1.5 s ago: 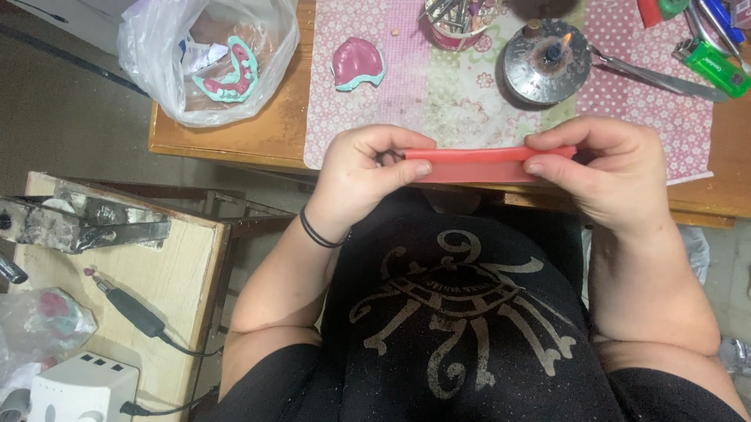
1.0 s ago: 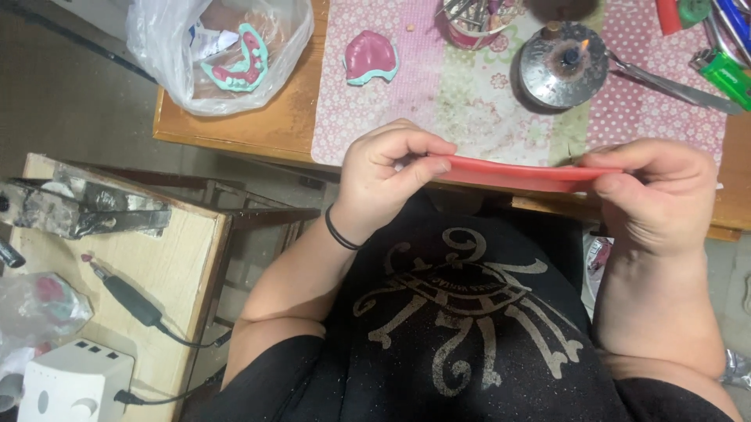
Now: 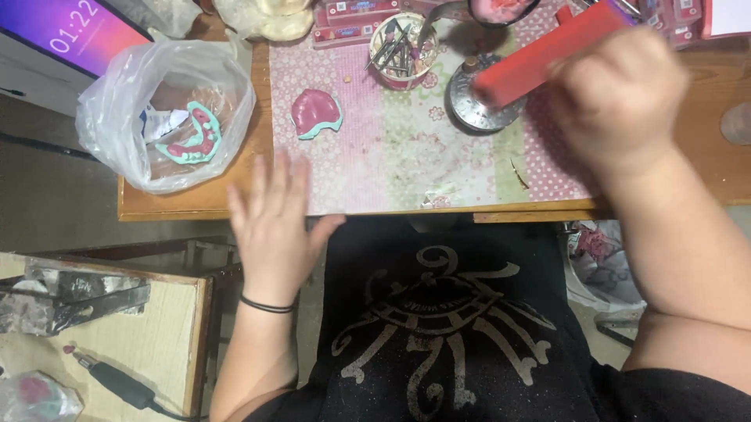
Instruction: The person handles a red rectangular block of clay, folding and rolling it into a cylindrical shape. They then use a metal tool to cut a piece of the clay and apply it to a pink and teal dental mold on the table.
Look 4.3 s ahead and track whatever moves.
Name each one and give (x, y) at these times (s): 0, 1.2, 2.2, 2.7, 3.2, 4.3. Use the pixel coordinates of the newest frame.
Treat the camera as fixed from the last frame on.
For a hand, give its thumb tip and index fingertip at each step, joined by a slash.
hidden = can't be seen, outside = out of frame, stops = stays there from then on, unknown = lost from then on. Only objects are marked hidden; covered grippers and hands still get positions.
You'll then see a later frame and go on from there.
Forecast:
red clay/wax strip: (547, 55) (466, 121) (441, 163) (408, 175) (408, 180) (436, 191)
left hand: (344, 216)/(300, 156) (395, 214)/(388, 166) (403, 166)/(415, 151) (399, 170)/(393, 167) (399, 176)/(395, 178) (411, 204)/(404, 188)
right hand: (561, 51)/(566, 78) (475, 130)/(484, 148) (435, 184)/(460, 145) (412, 162)/(424, 162) (414, 169)/(428, 172) (473, 199)/(470, 171)

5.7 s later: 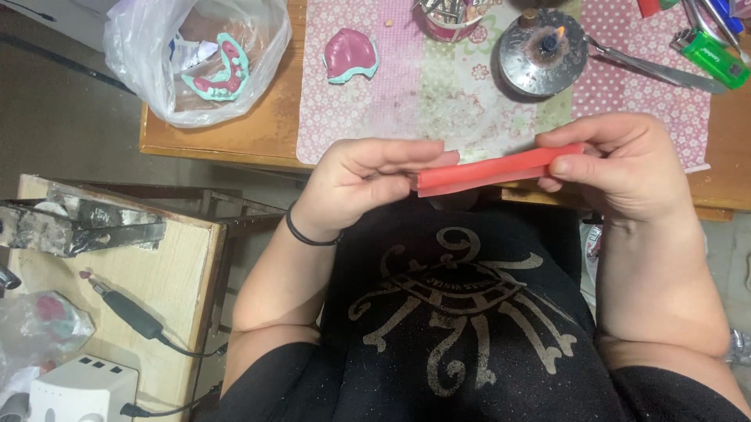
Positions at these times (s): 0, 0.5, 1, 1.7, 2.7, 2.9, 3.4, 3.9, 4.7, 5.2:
red clay/wax strip: (501, 170) (500, 172) (493, 161) (498, 159) (513, 70) (558, 39) (511, 71) (645, 4) (558, 42) (645, 10)
left hand: (421, 190)/(440, 146) (429, 184)/(440, 165) (428, 164)/(430, 146) (450, 159)/(457, 150) (439, 159)/(440, 148) (439, 162)/(439, 150) (438, 162)/(436, 150) stops
right hand: (550, 169)/(544, 137) (544, 171)/(540, 140) (593, 154)/(568, 134) (540, 173)/(539, 140) (539, 61)/(549, 67) (589, 34)/(594, 40) (535, 66)/(549, 70) outside/(686, 19) (585, 41)/(594, 46) outside/(688, 30)

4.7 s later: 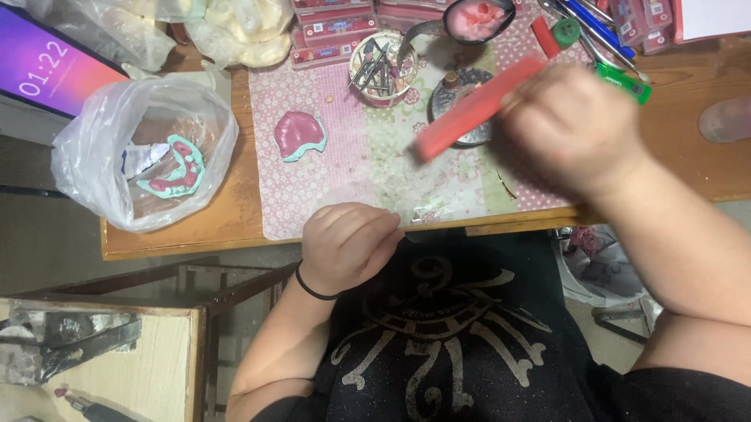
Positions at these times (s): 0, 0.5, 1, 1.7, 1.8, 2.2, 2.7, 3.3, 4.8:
red clay/wax strip: (480, 107) (545, 69) (373, 199) (376, 192) (378, 190) (379, 193) (381, 192) (387, 196) (412, 198)
left hand: (400, 229)/(395, 220) (401, 231)/(396, 222) (328, 209)/(327, 195) (351, 183)/(356, 184) (351, 184)/(354, 185) (350, 185)/(356, 186) (351, 187)/(356, 185) (383, 204)/(369, 188) (413, 210)/(396, 187)
right hand: (502, 104)/(511, 106) (568, 58)/(584, 81) (409, 200)/(399, 188) (392, 188)/(392, 179) (400, 190)/(395, 177) (396, 184)/(413, 189) (399, 190)/(405, 184) (417, 205)/(403, 166) (425, 205)/(419, 190)

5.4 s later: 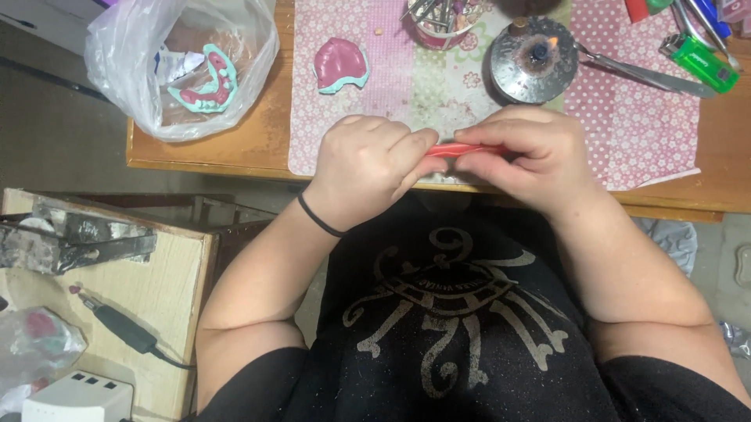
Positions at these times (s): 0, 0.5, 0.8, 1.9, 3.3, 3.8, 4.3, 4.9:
red clay/wax strip: (445, 150) (439, 149) (439, 148) (433, 155) (441, 169) (456, 165) (441, 167) (437, 158)
left hand: (443, 162)/(434, 136) (427, 163)/(426, 135) (428, 160)/(423, 132) (427, 166)/(428, 149) (430, 188)/(395, 177) (412, 176)/(387, 196) (451, 177)/(419, 163) (438, 172)/(406, 155)
right hand: (453, 156)/(456, 142) (459, 147)/(463, 138) (462, 144)/(466, 137) (441, 171)/(451, 131) (450, 181)/(484, 169) (452, 173)/(486, 164) (438, 172)/(468, 170) (436, 177)/(488, 156)

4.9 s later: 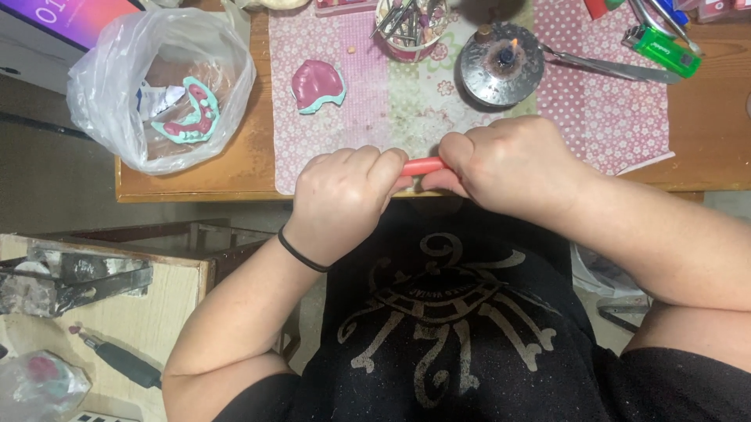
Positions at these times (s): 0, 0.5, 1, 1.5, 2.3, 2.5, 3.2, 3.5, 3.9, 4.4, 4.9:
red clay/wax strip: (420, 166) (422, 165) (424, 165) (424, 166) (422, 165) (429, 169) (451, 172) (456, 168) (466, 169) (473, 168) (476, 194)
left hand: (421, 181)/(389, 167) (420, 169)/(405, 158) (417, 173)/(401, 159) (414, 176)/(397, 162) (414, 180)/(390, 168) (437, 181)/(411, 169) (438, 186)/(426, 167) (432, 182)/(415, 168) (433, 191)/(408, 167) (415, 194)/(412, 158) (414, 231)/(423, 219)
right hand: (422, 185)/(470, 160) (420, 173)/(449, 165) (425, 174)/(465, 161) (443, 170)/(473, 157) (452, 181)/(451, 142) (425, 180)/(438, 150) (463, 181)/(509, 169) (475, 176)/(520, 166) (490, 172)/(524, 163) (494, 177)/(506, 167) (494, 204)/(487, 192)

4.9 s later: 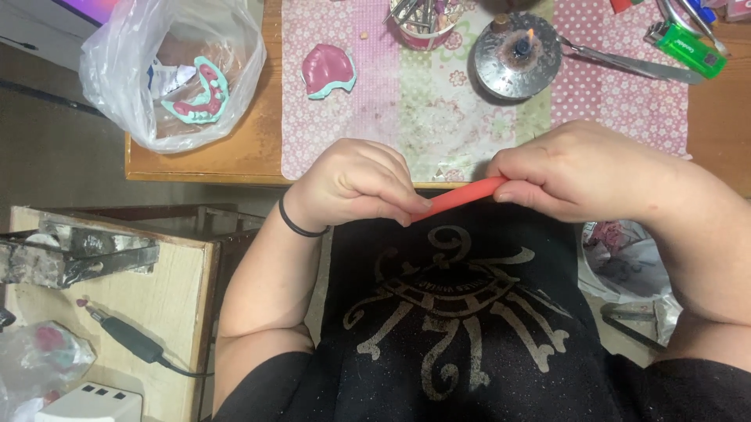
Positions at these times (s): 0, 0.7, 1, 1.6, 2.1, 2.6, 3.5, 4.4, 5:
red clay/wax strip: (481, 189) (472, 153) (468, 165) (457, 166) (451, 162) (447, 158) (452, 163) (463, 164) (489, 141)
left hand: (415, 223)/(425, 211) (479, 163)/(458, 135) (474, 182)/(436, 165) (450, 177)/(417, 169) (439, 171)/(416, 159) (443, 172)/(414, 159) (445, 172)/(437, 154) (427, 180)/(413, 160) (383, 159)/(372, 134)
right hand: (499, 200)/(493, 188) (468, 164)/(501, 161) (463, 176)/(499, 167) (467, 176)/(505, 168) (484, 177)/(487, 155) (462, 189)/(487, 128) (454, 168)/(501, 163) (476, 172)/(508, 162) (487, 157)/(511, 140)

